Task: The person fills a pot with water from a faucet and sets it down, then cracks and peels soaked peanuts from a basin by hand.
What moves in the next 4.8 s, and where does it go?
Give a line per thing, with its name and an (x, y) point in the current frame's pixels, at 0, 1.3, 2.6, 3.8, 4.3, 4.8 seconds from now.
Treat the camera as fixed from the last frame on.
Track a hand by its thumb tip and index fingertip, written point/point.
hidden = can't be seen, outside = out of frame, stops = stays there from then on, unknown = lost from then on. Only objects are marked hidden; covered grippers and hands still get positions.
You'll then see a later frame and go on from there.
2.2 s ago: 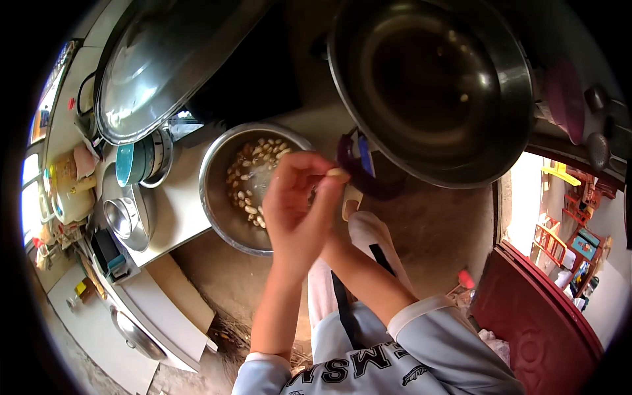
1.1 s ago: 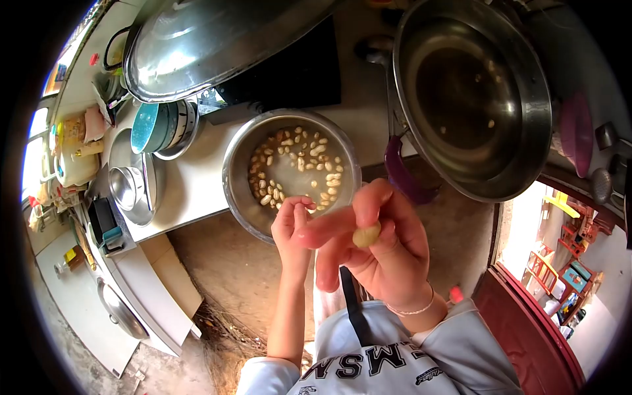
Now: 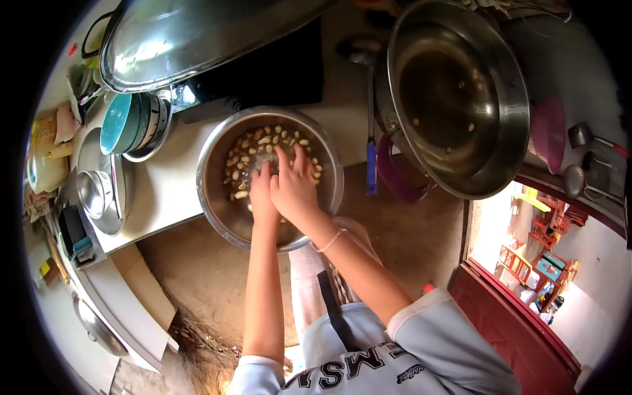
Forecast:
pair of small peanuts: hidden (215, 210) (215, 230) (227, 227) (219, 223) (254, 217)
handful of peanuts: hidden (243, 191) (237, 228) (248, 209) (278, 189) (311, 189)
left hand: (282, 176)/(272, 164) (221, 215)/(217, 190) (218, 231)/(213, 222) (227, 229)/(223, 221) (197, 221)/(225, 176) (235, 214)/(266, 172)
right hand: (278, 178)/(283, 151) (246, 179)/(243, 172) (229, 230)/(235, 218) (239, 205)/(246, 198) (282, 171)/(277, 171) (302, 172)/(295, 172)

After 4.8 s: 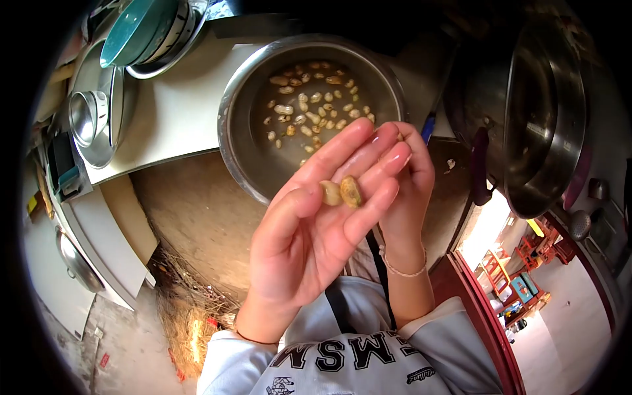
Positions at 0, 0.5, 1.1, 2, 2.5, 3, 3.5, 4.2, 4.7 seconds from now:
pair of small peanuts: (341, 193) (406, 234) hidden hidden hidden hidden hidden hidden hidden
handful of peanuts: (409, 166) (436, 174) (393, 173) (406, 226) (354, 198) (316, 178) (286, 163) (313, 162) (317, 159)
long peanut in shell: hidden hidden hidden (408, 244) (250, 206) (266, 141) (258, 144) (277, 129) (282, 130)
left hand: (317, 185)/(363, 125) (380, 201)/(437, 185) (558, 203)/(546, 169) (386, 251)/(391, 216) (252, 214)/(249, 166) (244, 141)/(264, 111) (251, 155)/(258, 117) (266, 150)/(265, 109) (272, 149)/(270, 111)
right hand: (392, 137)/(383, 134) (444, 166)/(437, 163) (399, 165)/(390, 165) (419, 196)/(367, 188) (363, 175)/(333, 161) (312, 114)/(316, 112) (262, 154)/(271, 142) (282, 151)/(291, 148) (287, 147)/(299, 144)

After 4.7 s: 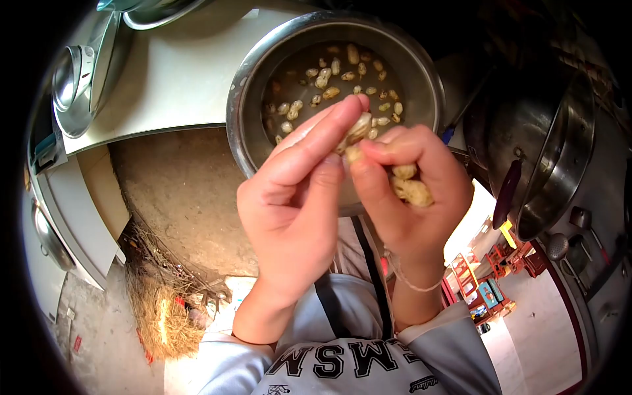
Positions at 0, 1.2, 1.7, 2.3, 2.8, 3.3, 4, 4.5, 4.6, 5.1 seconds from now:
handful of peanuts: (403, 182) (417, 187) (420, 185) (369, 110) (376, 130) (376, 122) (380, 111) (398, 135) (400, 137) (388, 146)
long peanut in shell: (357, 130) (371, 130) (365, 137) (340, 121) (330, 115) (335, 101) (341, 86) (356, 108) stops
left hand: (340, 154)/(340, 100) (354, 158)/(342, 82) (349, 164)/(340, 85) (326, 110)/(333, 97) (319, 116)/(327, 104) (333, 101)/(335, 90) (335, 78)/(337, 82) (344, 118)/(341, 95) (346, 121)/(346, 100) (346, 117)/(348, 100)
right hand: (363, 157)/(380, 157) (371, 154)/(395, 145) (376, 166)/(390, 164) (363, 103)/(366, 105) (378, 116)/(358, 120) (374, 101)/(361, 113) (378, 95)/(368, 94) (377, 120)/(389, 109) (372, 124)/(383, 113) (364, 123)/(377, 114)

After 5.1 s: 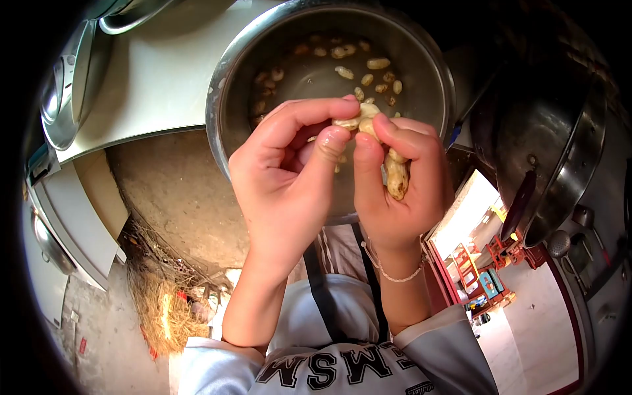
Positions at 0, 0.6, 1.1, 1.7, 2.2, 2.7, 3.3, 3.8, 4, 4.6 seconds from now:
handful of peanuts: (394, 163) (403, 160) (397, 185) (384, 184) (366, 189) (354, 188) (374, 194) (377, 195) (375, 192) (382, 203)
long peanut in shell: (357, 116) (363, 112) (365, 127) (329, 140) (311, 143) (314, 146) (319, 149) (311, 147) (308, 145) (325, 149)
left hand: (342, 126)/(345, 104) (345, 125)/(345, 100) (338, 145)/(342, 124) (310, 154)/(305, 127) (291, 159)/(287, 133) unknown
right hand: (365, 133)/(381, 122) (373, 138)/(386, 128) (357, 155)/(381, 150) (345, 154)/(363, 146) (327, 160)/(336, 153) (311, 160)/(320, 155) (332, 165)/(347, 148) (325, 176)/(348, 154) (325, 173)/(342, 150) (326, 181)/(346, 162)

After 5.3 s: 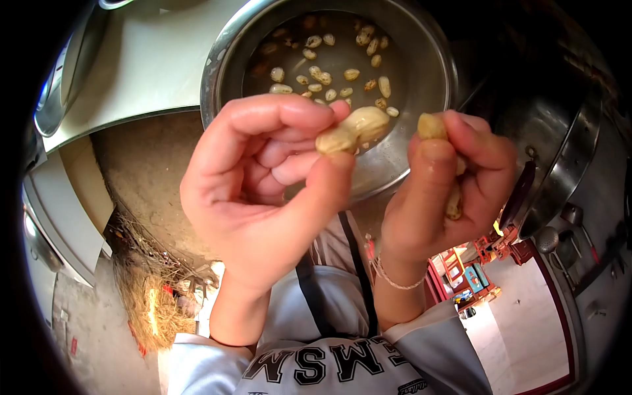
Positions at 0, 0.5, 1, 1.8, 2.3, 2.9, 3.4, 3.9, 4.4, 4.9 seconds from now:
handful of peanuts: (449, 165) (416, 184) (423, 177) (394, 211) (413, 183) (396, 180) (365, 106) (405, 188) (410, 181) (370, 206)
long peanut in shell: (354, 129) (353, 124) (355, 119) (348, 135) (319, 134) (312, 139) (294, 117) (320, 134) (339, 165) (310, 161)
left hand: (338, 155)/(304, 110) (342, 160)/(321, 125) (348, 161)/(326, 130) (330, 180)/(296, 142) (304, 182)/(274, 126) (253, 152)/(289, 112) (228, 119)/(274, 100) (287, 142)/(305, 88) (313, 182)/(331, 126) (294, 181)/(322, 128)
right hand: (416, 138)/(442, 119) (384, 141)/(391, 131) (381, 139)/(380, 141) (348, 157)/(384, 150) (405, 169)/(399, 122) (384, 137)/(367, 122) (343, 94)/(340, 96) (358, 173)/(384, 150) (366, 154)/(390, 143) (320, 178)/(341, 171)

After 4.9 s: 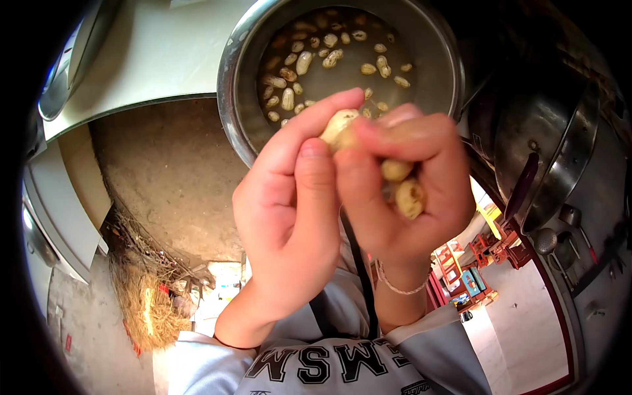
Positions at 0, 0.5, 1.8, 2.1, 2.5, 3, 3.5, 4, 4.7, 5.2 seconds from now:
handful of peanuts: (398, 173) (397, 182) (432, 176) (421, 179) (405, 196) (426, 159) (432, 161) (441, 204) (439, 150) (393, 101)
long peanut in shell: (339, 128) (338, 144) (351, 144) (353, 154) (353, 145) (324, 159) (324, 140) (360, 170) (389, 184) hidden
left hand: (325, 144)/(349, 100) (316, 149)/(352, 113) (344, 158)/(353, 114) (349, 173)/(352, 119) (334, 164)/(343, 112) (289, 144)/(320, 68) (294, 143)/(336, 77) (343, 206)/(351, 100) (354, 176)/(361, 154) (366, 82)/(356, 84)
right hand: (348, 146)/(371, 136) (345, 169)/(372, 152) (389, 151)/(406, 138) (367, 153)/(384, 145) (360, 163)/(384, 155) (409, 141)/(425, 134) (416, 142)/(430, 134) (427, 196)/(443, 175) (427, 133)/(427, 131) (385, 93)/(384, 96)

